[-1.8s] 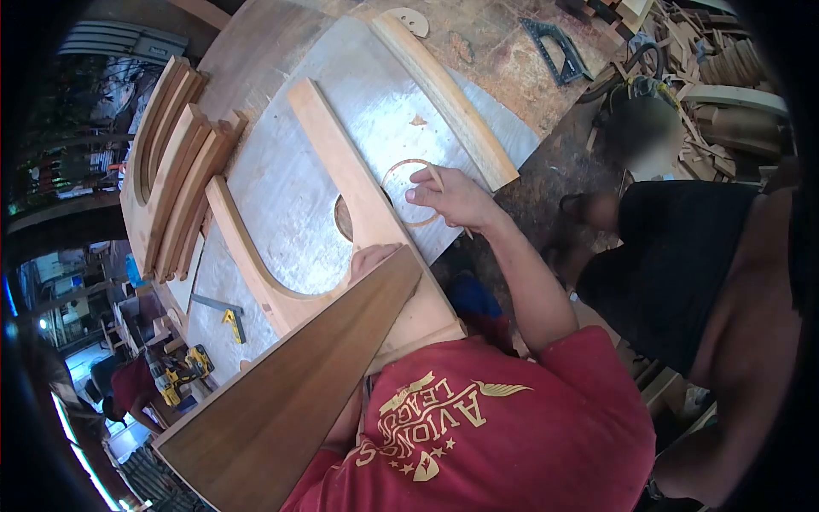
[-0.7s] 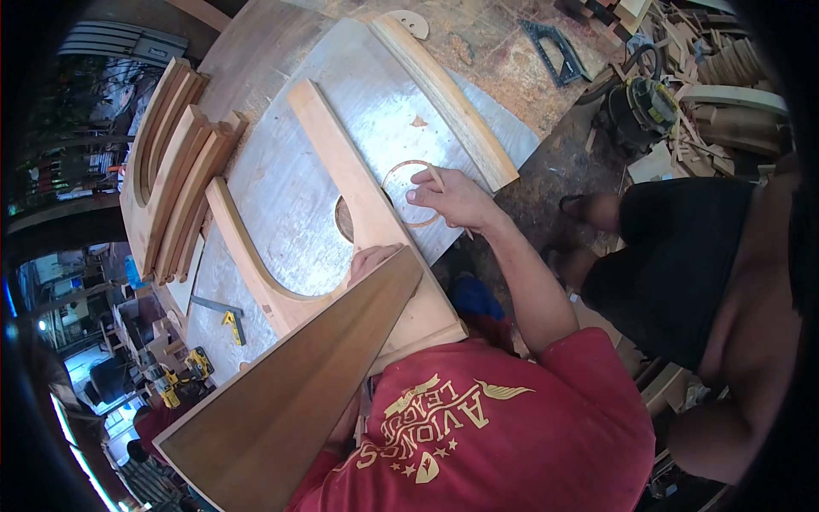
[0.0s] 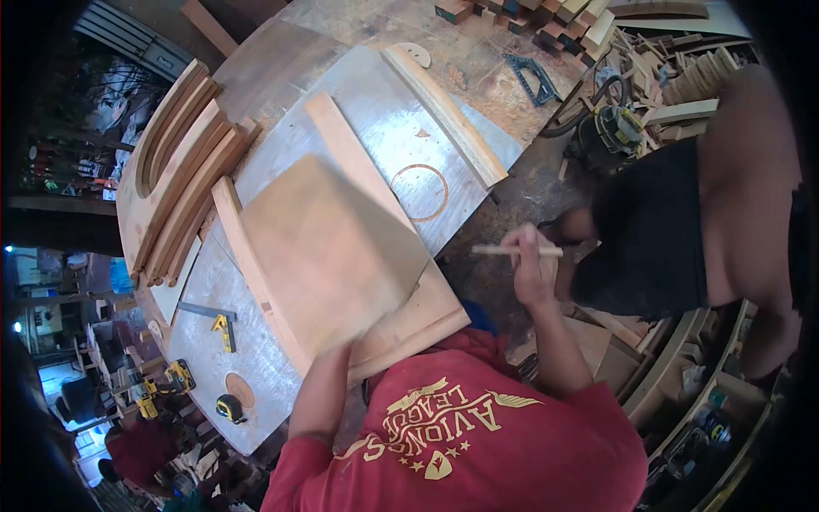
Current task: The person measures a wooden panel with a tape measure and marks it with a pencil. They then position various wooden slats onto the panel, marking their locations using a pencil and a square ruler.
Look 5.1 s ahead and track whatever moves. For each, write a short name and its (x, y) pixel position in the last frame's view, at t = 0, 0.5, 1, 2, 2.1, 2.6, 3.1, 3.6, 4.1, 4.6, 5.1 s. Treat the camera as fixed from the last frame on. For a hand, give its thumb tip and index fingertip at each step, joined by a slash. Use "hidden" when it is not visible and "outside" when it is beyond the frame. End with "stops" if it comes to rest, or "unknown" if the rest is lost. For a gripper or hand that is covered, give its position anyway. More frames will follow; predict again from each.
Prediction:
curved wooden slat: (346, 262) (407, 210) (416, 192) (420, 180) (427, 180) (431, 176) (274, 126) (222, 310) (227, 326) stops
curved wooden slat: (448, 111) (448, 111) (448, 111) (448, 111) (448, 111) (448, 111) (448, 111) (434, 106) (408, 122) (285, 213) (273, 233)
wooden pencil: (516, 251) (414, 335) (417, 331) (414, 324) (418, 331) (411, 314) (436, 369) hidden hidden hidden hidden
left hand: (405, 288)/(384, 249) (397, 309)/(347, 207) (408, 284)/(377, 231) (406, 277)/(379, 234) (406, 279)/(377, 235) (405, 279)/(376, 236) (307, 237)/(282, 200) (228, 322)/(213, 322) (251, 345)/(226, 332) (307, 356)/(277, 323) (293, 366)/(261, 351)
right hand: (514, 234)/(502, 248) (406, 332)/(407, 311) (411, 326)/(410, 306) (407, 317)/(408, 296) (410, 324)/(410, 304) (404, 312)/(404, 292) (446, 337)/(438, 341) (460, 176)/(488, 148) (389, 212)/(396, 203) (279, 358)/(273, 326) (248, 330)/(249, 283)

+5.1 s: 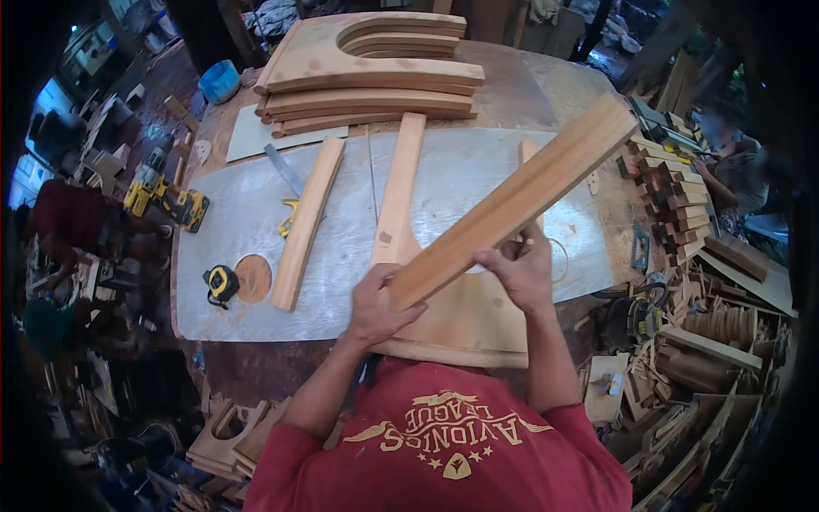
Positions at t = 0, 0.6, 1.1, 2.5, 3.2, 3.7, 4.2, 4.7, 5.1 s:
wooden panel with U-shaped cutout: (461, 294) (461, 294) (439, 297) (422, 264) (404, 240) stops
curved wooden slat: (512, 205) (512, 206) (509, 231) (388, 241) (386, 231) (385, 227) (382, 225) (382, 222) (386, 227)
left hand: (420, 305)/(402, 270) (523, 253)/(545, 144) (404, 297)/(406, 243) (386, 281)/(393, 247) (389, 283)/(386, 235) (389, 280)/(387, 236) (387, 282)/(384, 231) (385, 282)/(381, 226) (386, 282)/(389, 237)
right hand: (480, 249)/(497, 219) (474, 278)/(494, 229) (434, 290)/(451, 246) (392, 283)/(407, 244) (406, 266)/(408, 247) (400, 280)/(407, 244) stops

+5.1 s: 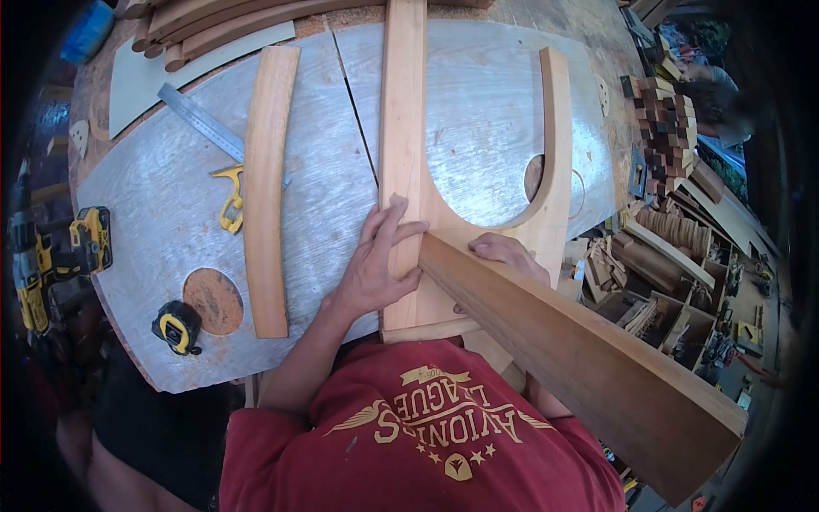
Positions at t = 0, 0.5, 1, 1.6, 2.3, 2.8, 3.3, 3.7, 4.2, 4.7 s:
curved wooden slat: (554, 340) (560, 340) (566, 334) (564, 329) (563, 332) (563, 332) (562, 330) (552, 307) (349, 264) (300, 289)
wooden pencil: hidden hidden hidden hidden hidden hidden hidden hidden (565, 285) (505, 308)
left hand: (415, 271)/(415, 210) (414, 273)/(408, 204) (415, 271)/(420, 223) (414, 270)/(423, 227) (414, 270)/(408, 206) (415, 270)/(408, 209) (415, 271)/(410, 211) (427, 275)/(444, 229) (430, 268)/(427, 232) (426, 271)/(433, 230)
right hand: (466, 293)/(476, 249) (464, 294)/(473, 249) (503, 280)/(477, 248) (503, 279)/(476, 245) (481, 282)/(477, 253) (478, 284)/(476, 249) (491, 280)/(476, 246) (495, 296)/(478, 250) (593, 287)/(554, 259) (500, 298)/(496, 287)

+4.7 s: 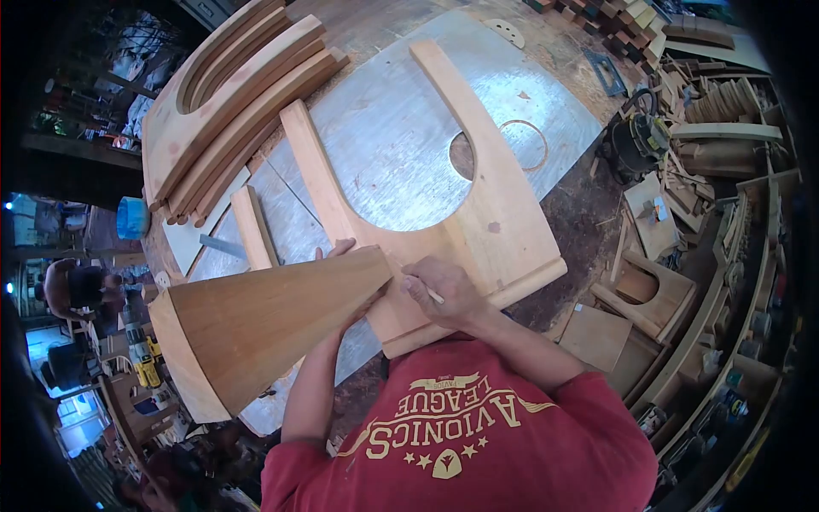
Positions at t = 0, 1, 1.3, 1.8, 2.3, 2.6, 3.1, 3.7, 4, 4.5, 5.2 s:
wooden panel with U-shaped cutout: (442, 248) (442, 248) (442, 248) (442, 248) (442, 248) (442, 248) (442, 248) (442, 248) (452, 240) (493, 249) (469, 256)
curved wooden slat: (282, 320) (280, 313) (280, 313) (280, 293) (306, 257) (255, 214) (472, 183) (595, 164) (565, 132) (571, 115) (572, 116)
wooden pencil: (426, 289) (411, 288) (410, 285) (424, 293) (500, 349) (470, 493) (695, 411) hidden hidden hidden hidden
left hand: (385, 285)/(371, 252) (381, 282)/(370, 252) (381, 283)/(370, 252) (382, 279)/(374, 259) (391, 289)/(378, 259) (378, 291)/(354, 264) (507, 321)/(472, 297) (625, 261)/(594, 224) (559, 280)/(543, 248) (594, 301)/(598, 270) (469, 349)/(448, 332)
right hand: (408, 282)/(409, 274) (402, 287)/(404, 283) (399, 284)/(405, 284) (410, 288)/(414, 285) (468, 326)/(469, 321) outside unknown

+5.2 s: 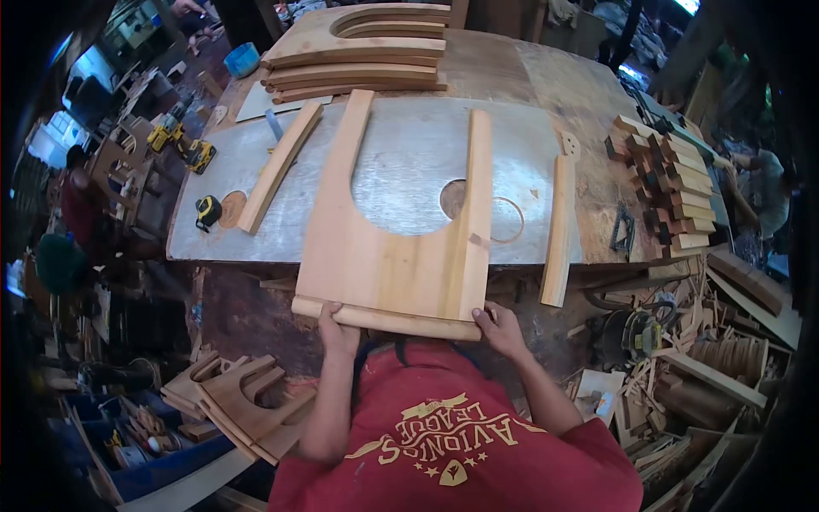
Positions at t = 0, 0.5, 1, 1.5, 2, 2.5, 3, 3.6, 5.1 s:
wooden panel with U-shaped cutout: (399, 256) (401, 246) (376, 235) stops
wooden pencil: hidden hidden hidden hidden hidden (524, 152) (508, 109) hidden (438, 228)
black and yellow tape measure: (209, 211) (209, 211) (206, 207) (196, 224) (405, 350) (383, 389) (415, 362) (412, 367) (408, 361)
left hand: (339, 303)/(339, 286) (330, 294)/(341, 296) (212, 211)/(191, 219) (199, 217)/(195, 212) (419, 367)/(388, 311) (389, 372)/(395, 366) (417, 326)/(420, 333) (420, 326)/(426, 336) (417, 328)/(428, 335)
right hand: (477, 309)/(476, 308) (473, 298)/(474, 302) (448, 303)/(452, 310) (438, 281)/(448, 280) (414, 335)/(407, 319) (503, 123)/(504, 120) (494, 112)/(497, 113) (492, 100)/(497, 102) (438, 261)/(436, 254)

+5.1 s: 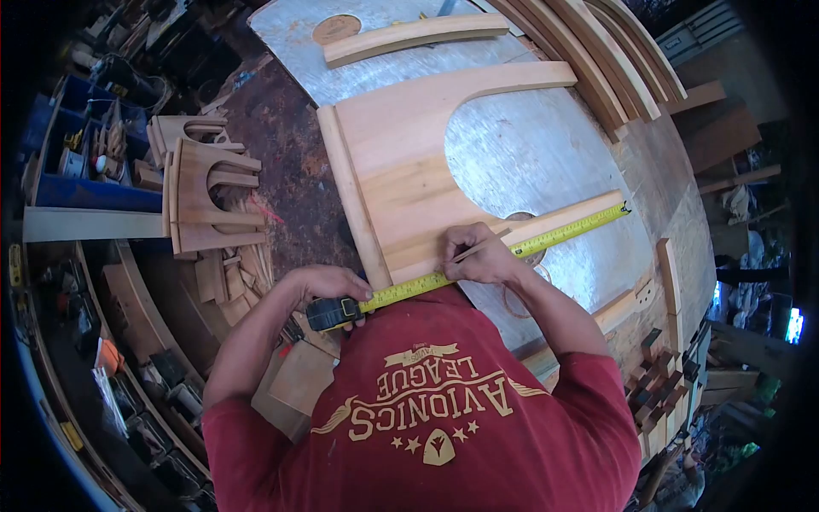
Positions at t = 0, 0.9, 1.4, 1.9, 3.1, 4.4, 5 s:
wooden pencil: (479, 247) (477, 252) (478, 252) (504, 242) (482, 165) (409, 66) (412, 65)
black and yellow tape measure: (333, 312) (332, 312) (332, 312) (329, 309) (281, 150) stops
left hand: (368, 298)/(371, 309) (369, 298)/(371, 309) (367, 298)/(371, 307) (367, 285)/(367, 295) (313, 128)/(312, 140) stops
right hand: (446, 271)/(452, 264) (443, 273)/(451, 267) (444, 272)/(451, 266) (470, 249)/(479, 250) (453, 166)/(461, 168) (381, 92)/(390, 90) (381, 91)/(391, 90)

